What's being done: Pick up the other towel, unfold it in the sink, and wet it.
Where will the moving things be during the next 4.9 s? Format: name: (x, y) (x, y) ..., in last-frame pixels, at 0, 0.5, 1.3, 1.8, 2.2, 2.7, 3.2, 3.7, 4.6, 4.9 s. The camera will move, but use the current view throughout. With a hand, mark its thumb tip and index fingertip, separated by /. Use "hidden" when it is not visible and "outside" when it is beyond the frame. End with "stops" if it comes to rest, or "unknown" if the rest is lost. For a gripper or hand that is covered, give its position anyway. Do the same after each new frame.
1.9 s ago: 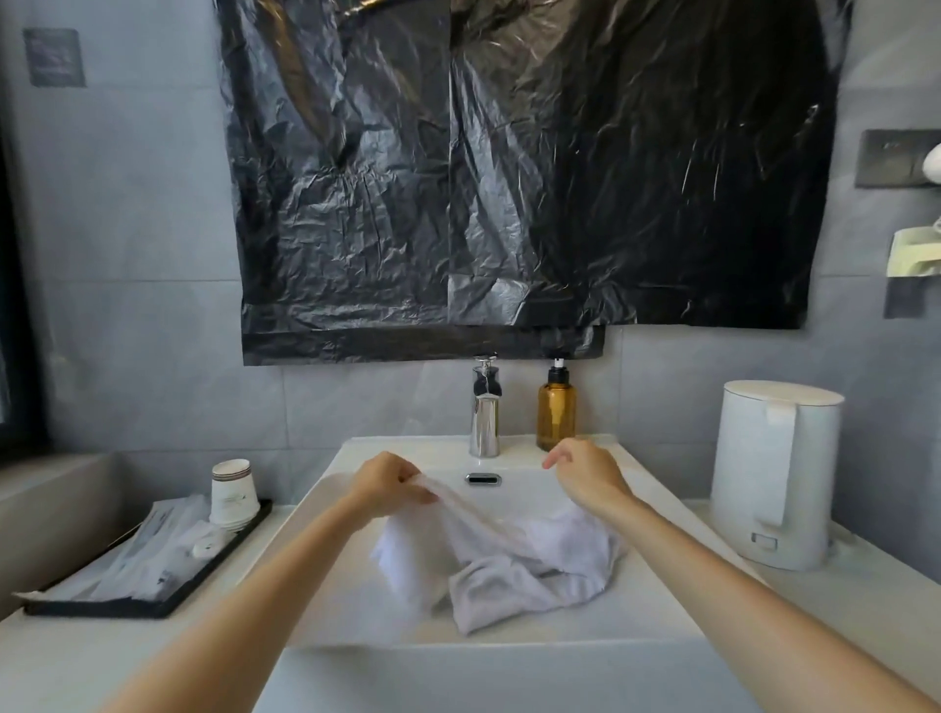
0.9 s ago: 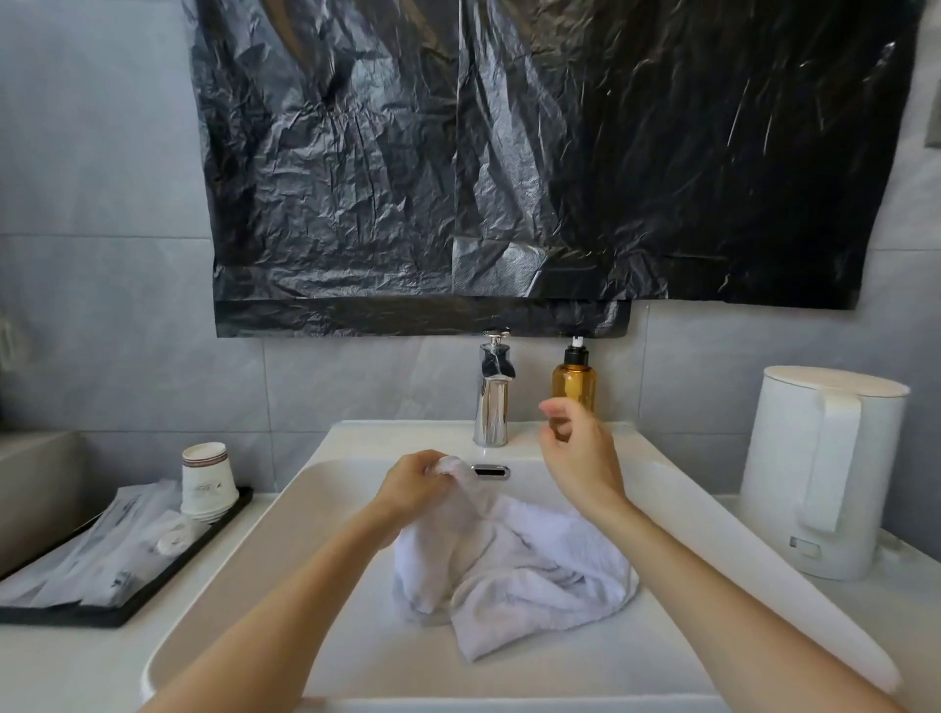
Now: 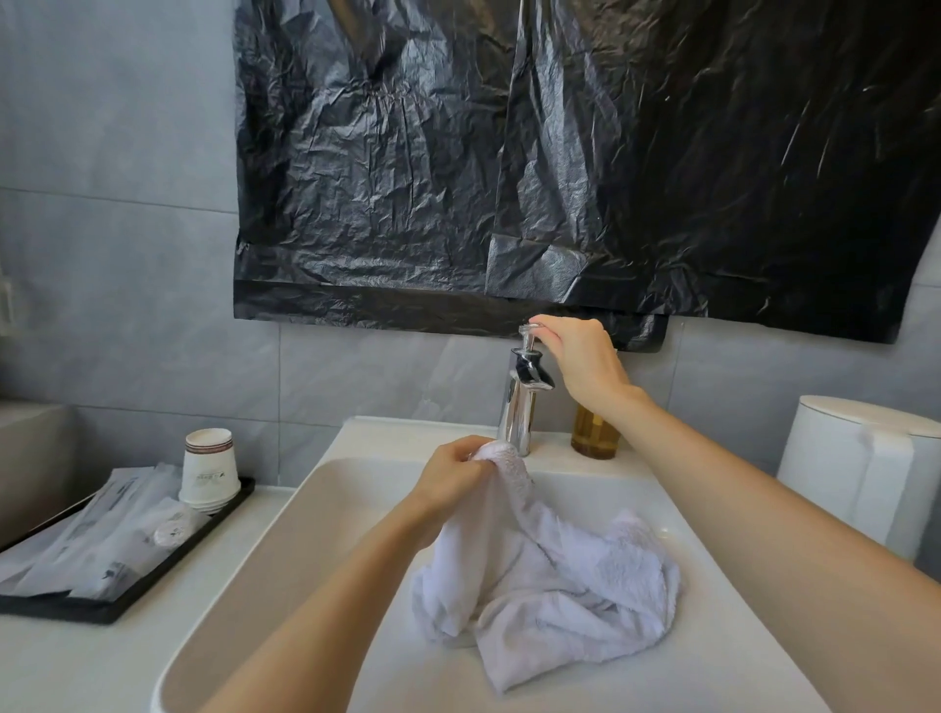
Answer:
white towel: (537, 576) (533, 574) (527, 571) (534, 577) (532, 570) (530, 575) (529, 579) (564, 560) (544, 576) (538, 573)
left hand: (485, 462)/(510, 449) (487, 463)/(512, 451) (468, 461)/(491, 445) (473, 459)/(494, 447) (477, 457)/(498, 447) (482, 459)/(504, 447) (463, 465)/(473, 462) (534, 517)/(533, 504) (503, 488)/(501, 472) (471, 474)/(505, 454)
right hand: (539, 328)/(531, 321) (537, 319)/(530, 317) (511, 479)/(534, 513) (545, 324)/(544, 304) (550, 344)/(527, 308) (555, 336)/(554, 316) (523, 543)/(539, 538) (589, 414)/(579, 411) (521, 495)/(531, 447) (529, 510)/(523, 472)

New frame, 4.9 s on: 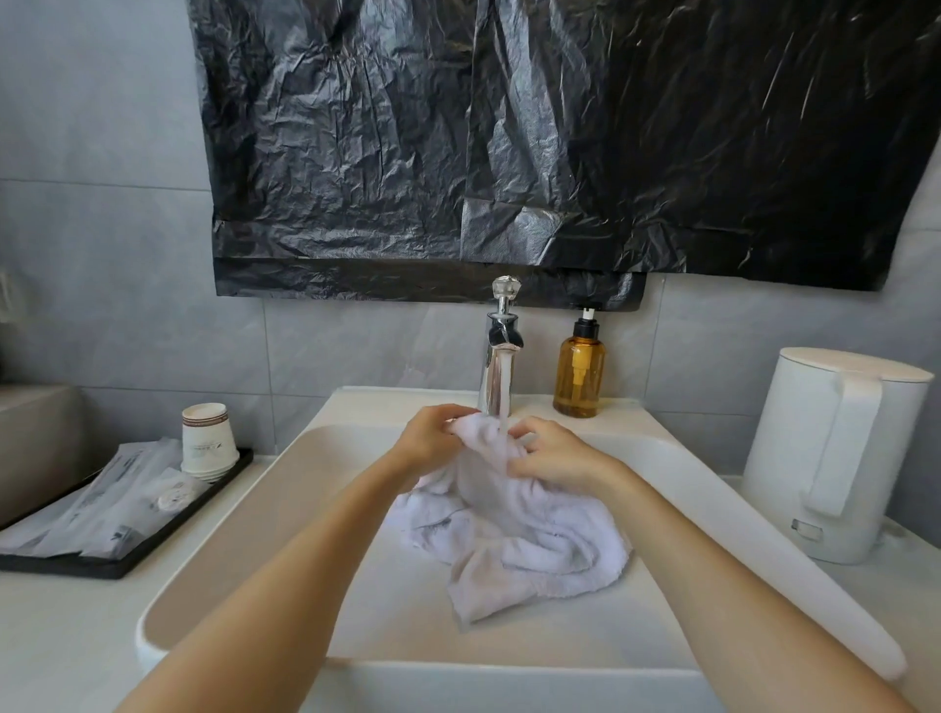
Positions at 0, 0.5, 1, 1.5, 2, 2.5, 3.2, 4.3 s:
white towel: (512, 526) (510, 501) (497, 502) (529, 513) (513, 508) (486, 503) (504, 465) (484, 497)
left hand: (447, 437)/(481, 417) (396, 420)/(429, 390) (359, 416)/(388, 381) (458, 509)/(469, 437) (465, 407)/(477, 405) (400, 362)/(416, 358) (381, 363)/(396, 362) (468, 556)/(471, 468)
right hand: (503, 468)/(499, 434) (585, 377)/(567, 375) (535, 396)/(521, 393) (562, 381)/(546, 373) (563, 411)/(530, 405) (515, 491)/(514, 441) (610, 359)/(605, 341) (552, 519)/(517, 484)

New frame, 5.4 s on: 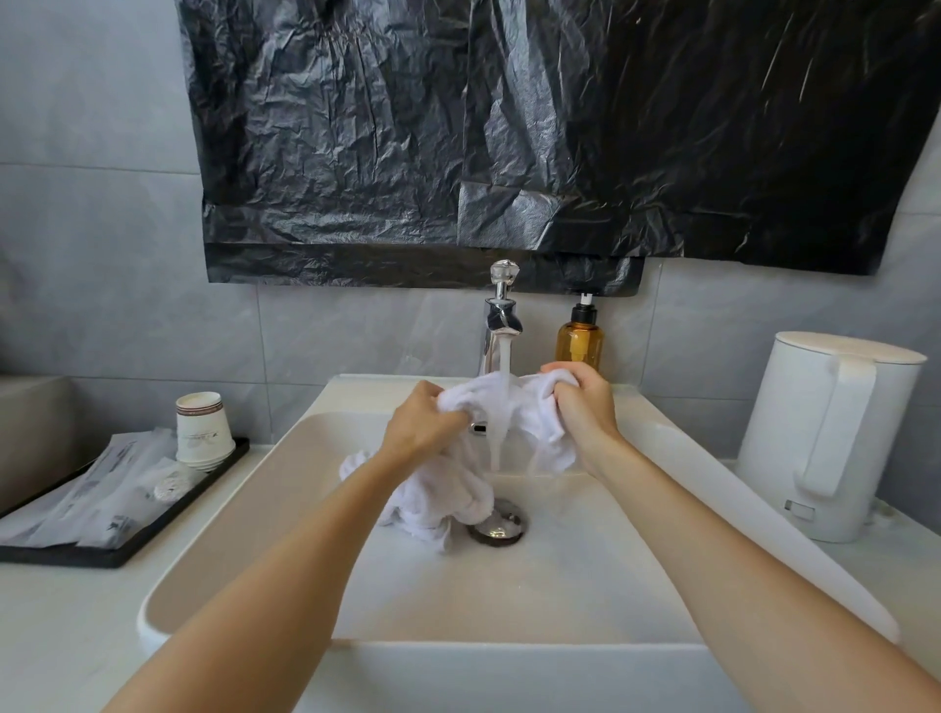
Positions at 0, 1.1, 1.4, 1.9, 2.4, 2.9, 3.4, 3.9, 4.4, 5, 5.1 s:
white towel: (468, 448) (516, 434) (503, 437) (488, 484) (508, 477) (497, 494) (521, 469) (524, 464) (507, 484) (533, 470) (535, 463)
left hand: (473, 413)/(453, 400) (509, 461)/(470, 384) (452, 418)/(461, 406) (487, 418)/(499, 417) (489, 414)/(478, 425) (486, 427)/(476, 446) (523, 482)/(490, 425) (483, 445)/(471, 433) (488, 421)/(477, 410) (498, 476)/(487, 435) (489, 443)/(476, 407)
right hand: (560, 396)/(541, 371) (569, 368)/(577, 349) (582, 404)/(572, 386) (470, 440)/(469, 419) (513, 392)/(516, 382) (518, 396)/(519, 424) (543, 369)/(552, 404) (591, 365)/(593, 402) (503, 394)/(484, 406) (550, 359)/(575, 395) (567, 367)/(581, 400)

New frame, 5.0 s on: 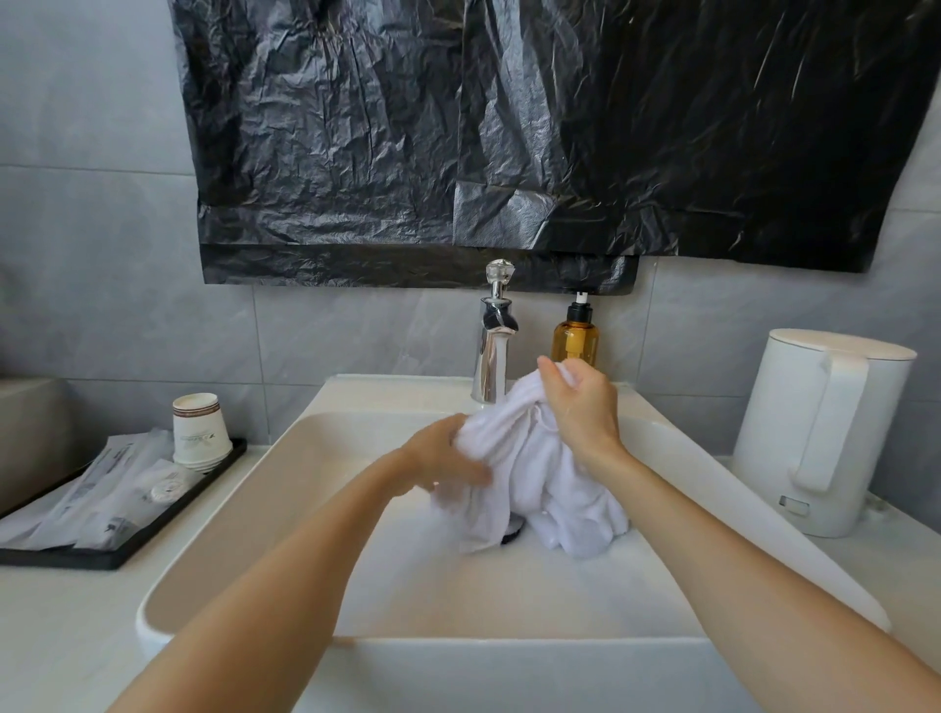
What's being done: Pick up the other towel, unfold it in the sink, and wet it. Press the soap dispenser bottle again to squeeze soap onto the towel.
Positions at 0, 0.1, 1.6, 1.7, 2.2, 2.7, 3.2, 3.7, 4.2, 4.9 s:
white towel: (529, 468) (531, 460) (532, 485) (525, 490) (526, 497) (543, 471) (525, 482) (521, 472) (529, 493) (528, 493)
chrome faucet handle: (500, 272) (500, 272) (500, 272) (500, 272) (500, 272) (500, 272) (500, 272) (500, 272) (500, 272) (491, 290)
left hand: (494, 474)/(483, 434) (485, 442)/(472, 406) (496, 386)/(500, 400) (495, 385)/(487, 402) (485, 397)/(483, 418) (493, 387)/(520, 437) (479, 394)/(479, 391) (403, 380)/(408, 370) (498, 497)/(494, 450) (492, 495)/(477, 467)
right hand: (545, 358)/(571, 393) (562, 366)/(576, 398) (498, 401)/(507, 415) (500, 403)/(513, 425) (501, 408)/(508, 428) (546, 361)/(555, 402) (498, 402)/(508, 408) (543, 482)/(545, 456) (536, 392)/(536, 342) (514, 326)/(482, 273)

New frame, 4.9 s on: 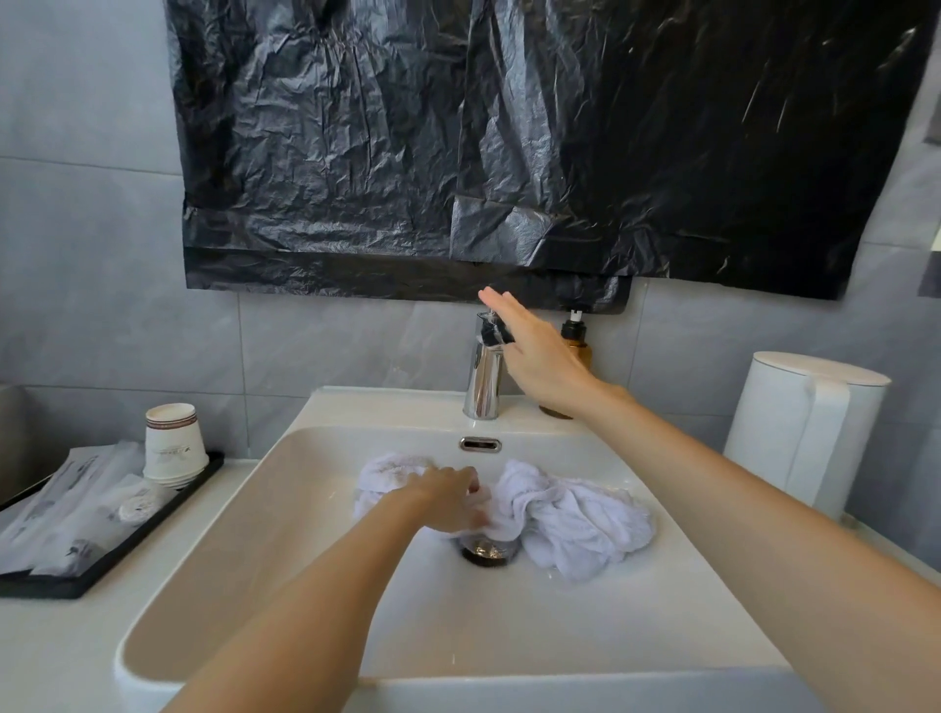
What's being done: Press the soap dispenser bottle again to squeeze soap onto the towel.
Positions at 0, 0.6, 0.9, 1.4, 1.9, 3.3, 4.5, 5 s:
white towel: (522, 512) (520, 506) (515, 507) (518, 509) (503, 511) (500, 518) (518, 512) (511, 512)
amber soap pump bottle: (568, 365) (566, 368) (562, 371) (577, 423) (551, 457) (558, 462) (635, 486) (632, 476)
left hand: (486, 514)/(470, 484) (464, 456)/(464, 448) (513, 470)/(480, 462) (460, 465)/(466, 463) (480, 471)/(475, 460) (480, 475)/(471, 471) (454, 460)/(464, 457) (456, 461)/(466, 459)
right hand: (515, 343)/(484, 289) (534, 377)/(587, 319) (540, 370)/(592, 316) (540, 426)/(611, 321) (522, 466)/(538, 364) (525, 470)/(549, 367) (590, 487)/(618, 392) (590, 480)/(622, 371)

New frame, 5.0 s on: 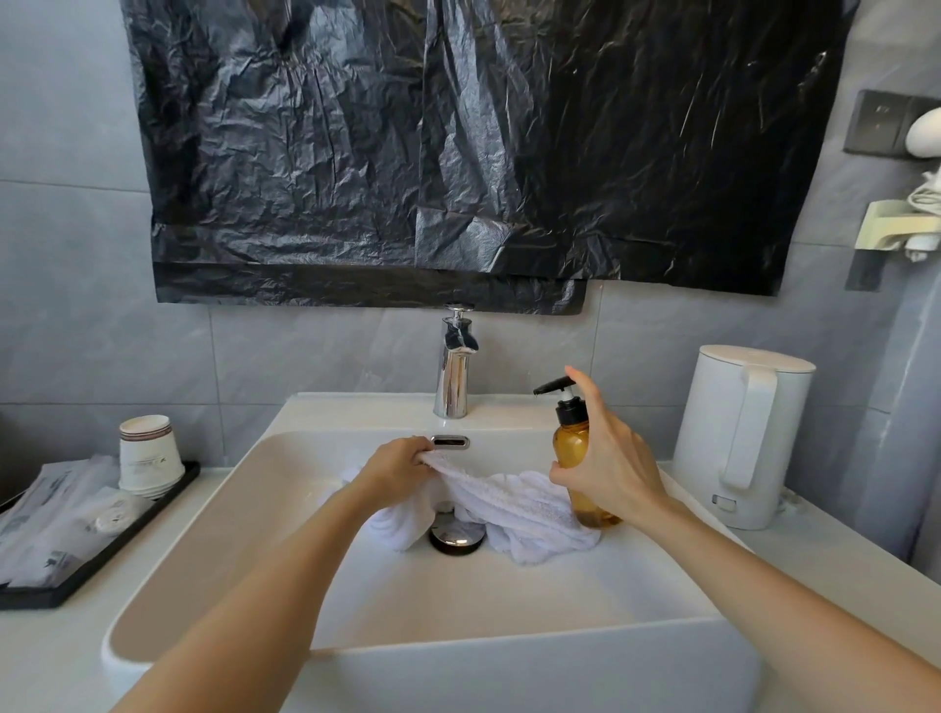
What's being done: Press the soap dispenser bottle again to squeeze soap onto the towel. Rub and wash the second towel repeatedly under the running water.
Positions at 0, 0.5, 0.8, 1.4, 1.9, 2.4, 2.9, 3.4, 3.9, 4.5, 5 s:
white towel: (478, 503) (486, 506) (479, 502) (476, 506) (479, 504) (479, 488) (473, 483) (469, 515) (484, 528) (477, 521) (465, 530)
amber soap pump bottle: (584, 463) (552, 368) (529, 364) (517, 367) stops
left hand: (425, 458)/(435, 455) (428, 453)/(438, 452) (434, 451)/(442, 449) (433, 453)/(440, 451) (438, 465)/(442, 455) (438, 461)/(451, 433) (429, 417)/(420, 441) (450, 399)/(474, 415) (474, 404)/(493, 425) (465, 411)/(491, 433) (457, 405)/(478, 427)
right hand: (548, 469)/(572, 367) (521, 364)/(575, 283) (501, 356)/(551, 288) (491, 357)/(537, 304) (505, 386)/(497, 381) (488, 413)/(481, 445) (487, 396)/(510, 439) (471, 397)/(470, 428) (495, 391)/(483, 415) (485, 381)/(483, 418) (461, 399)/(464, 435)

